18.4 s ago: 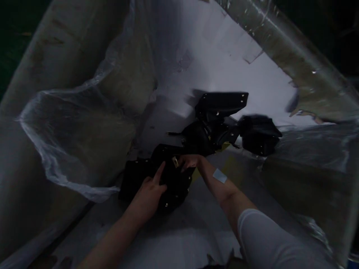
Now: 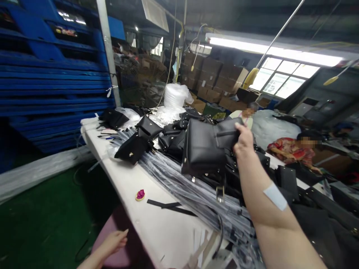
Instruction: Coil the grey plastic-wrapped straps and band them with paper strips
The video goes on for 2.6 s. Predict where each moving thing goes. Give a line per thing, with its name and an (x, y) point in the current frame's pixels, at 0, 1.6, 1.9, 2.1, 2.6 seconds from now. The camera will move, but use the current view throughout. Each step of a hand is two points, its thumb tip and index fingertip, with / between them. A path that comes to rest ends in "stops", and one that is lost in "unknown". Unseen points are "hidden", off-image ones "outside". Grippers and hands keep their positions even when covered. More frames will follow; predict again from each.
black leather handbag: (210, 147) (203, 126) hidden hidden hidden
left hand: (134, 230)/(126, 239) (196, 121)/(196, 115) (246, 257)/(255, 252) outside unknown

